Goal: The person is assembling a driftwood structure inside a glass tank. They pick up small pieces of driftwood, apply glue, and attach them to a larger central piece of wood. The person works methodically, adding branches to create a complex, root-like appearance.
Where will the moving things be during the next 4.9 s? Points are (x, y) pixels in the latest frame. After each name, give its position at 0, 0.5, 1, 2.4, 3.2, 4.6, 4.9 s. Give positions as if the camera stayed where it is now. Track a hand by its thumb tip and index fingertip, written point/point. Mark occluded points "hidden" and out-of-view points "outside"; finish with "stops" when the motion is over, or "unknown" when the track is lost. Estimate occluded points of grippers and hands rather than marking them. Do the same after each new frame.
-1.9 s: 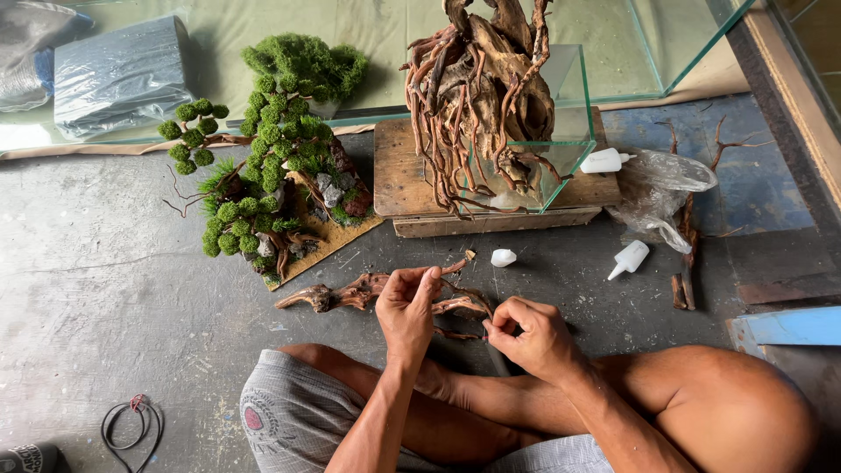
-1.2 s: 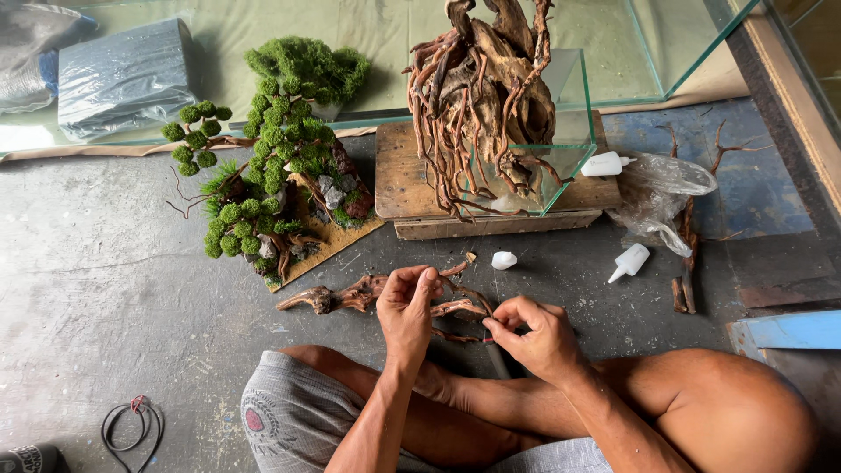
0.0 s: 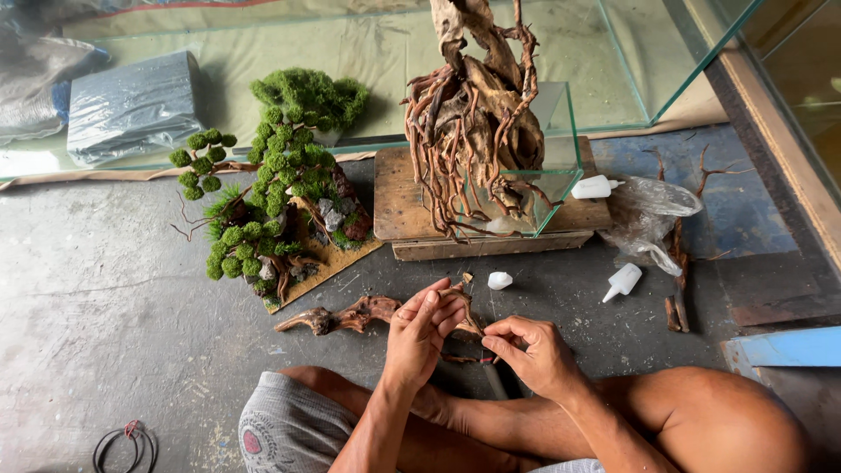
small curved driftwood twig: (468, 315) (487, 340) (585, 249) (546, 148) (560, 154) (554, 157) (553, 158)
left hand: (434, 295)/(449, 283) (471, 322)/(472, 318) (459, 311)/(447, 285) (472, 322)/(464, 313) stops
right hand: (484, 341)/(484, 339) (487, 337)/(482, 324) (602, 227)/(596, 223) (542, 119)/(540, 117) (551, 127)/(548, 121) (546, 139)/(545, 130) (543, 141)/(544, 133)

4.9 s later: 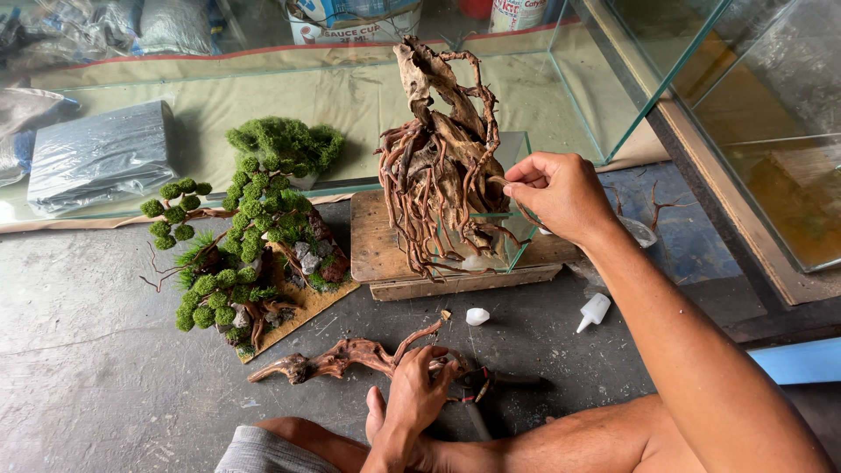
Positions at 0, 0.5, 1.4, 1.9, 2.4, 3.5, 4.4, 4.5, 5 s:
small curved driftwood twig: (518, 205) (520, 206) (518, 202) (514, 204) (514, 204) (515, 202) (525, 198) (524, 193) (512, 188)

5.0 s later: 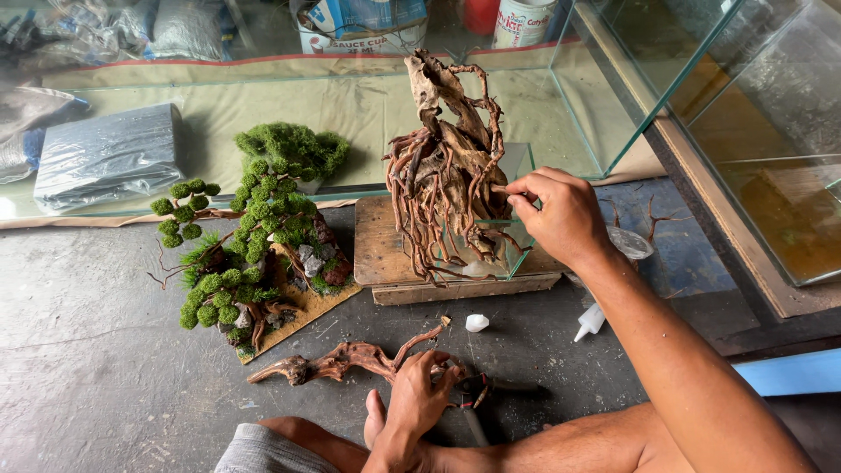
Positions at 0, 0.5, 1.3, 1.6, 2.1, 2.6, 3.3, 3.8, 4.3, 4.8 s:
small curved driftwood twig: (515, 196) (515, 198) (519, 198) (515, 198) (513, 195) (520, 207) (522, 210) (523, 213) (516, 199) (516, 195)

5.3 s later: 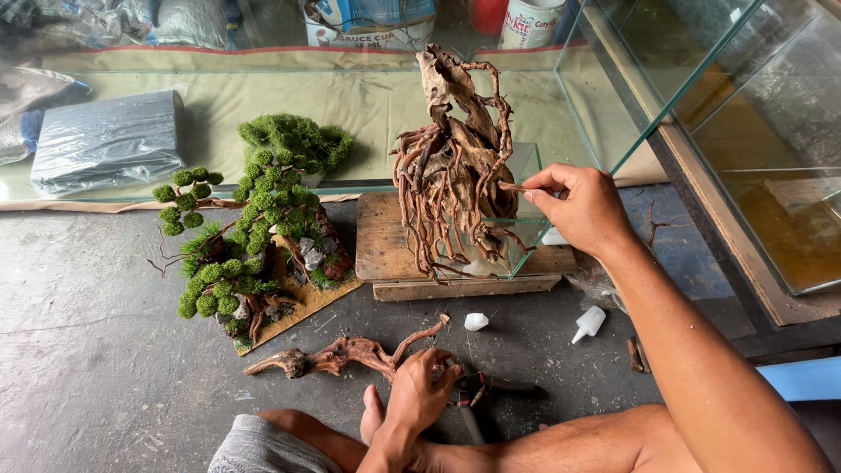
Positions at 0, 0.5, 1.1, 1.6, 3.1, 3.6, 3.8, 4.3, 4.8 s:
small curved driftwood twig: (526, 192) (535, 194) (533, 209) (531, 205) (525, 178) (495, 142) (487, 141) (486, 131) (486, 131)
right hand: (530, 192)/(526, 192) (531, 188)/(526, 185) (530, 193)/(525, 189) (531, 191)/(530, 188) (524, 161)/(529, 151) (497, 122)/(502, 120) (488, 116)/(492, 114) (486, 108)/(492, 104) (486, 107)/(490, 106)

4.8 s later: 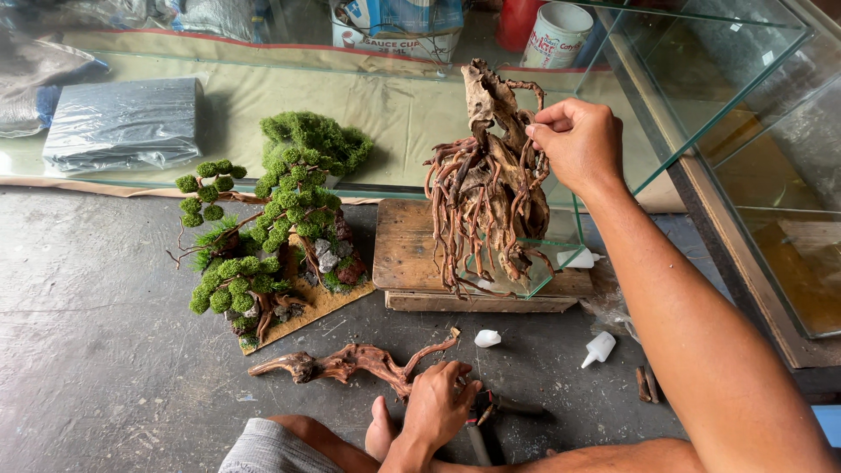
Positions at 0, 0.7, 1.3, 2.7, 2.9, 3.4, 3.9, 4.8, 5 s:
right hand: (530, 127)/(534, 126) (531, 130)/(536, 131) (532, 132)/(538, 131) (532, 138)/(535, 140) (531, 137)/(533, 141) (529, 139)/(535, 142) (530, 140)/(535, 143) (536, 116)/(540, 112) (537, 114)/(545, 109)

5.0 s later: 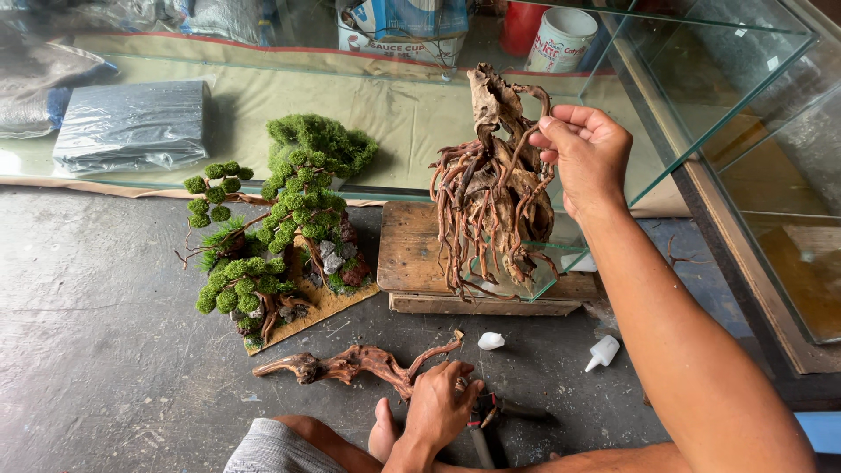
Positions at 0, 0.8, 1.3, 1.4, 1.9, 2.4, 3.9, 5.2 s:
small curved driftwood twig: (524, 141) (544, 330) (502, 174) (504, 137) hidden hidden hidden hidden
left hand: (479, 382)/(470, 370) (561, 363)/(552, 324) (514, 193)/(504, 188) (511, 158)/(501, 156) (520, 136)/(515, 147) (516, 141)/(506, 146) (524, 150)/(503, 156) (524, 151)/(508, 155)
right hand: (543, 118)/(551, 113) (549, 334)/(545, 319) (576, 349)/(567, 339) (574, 348)/(566, 338) (580, 348)/(563, 342) (574, 350)/(560, 346) (567, 353)/(553, 351) (566, 354)/(553, 352)

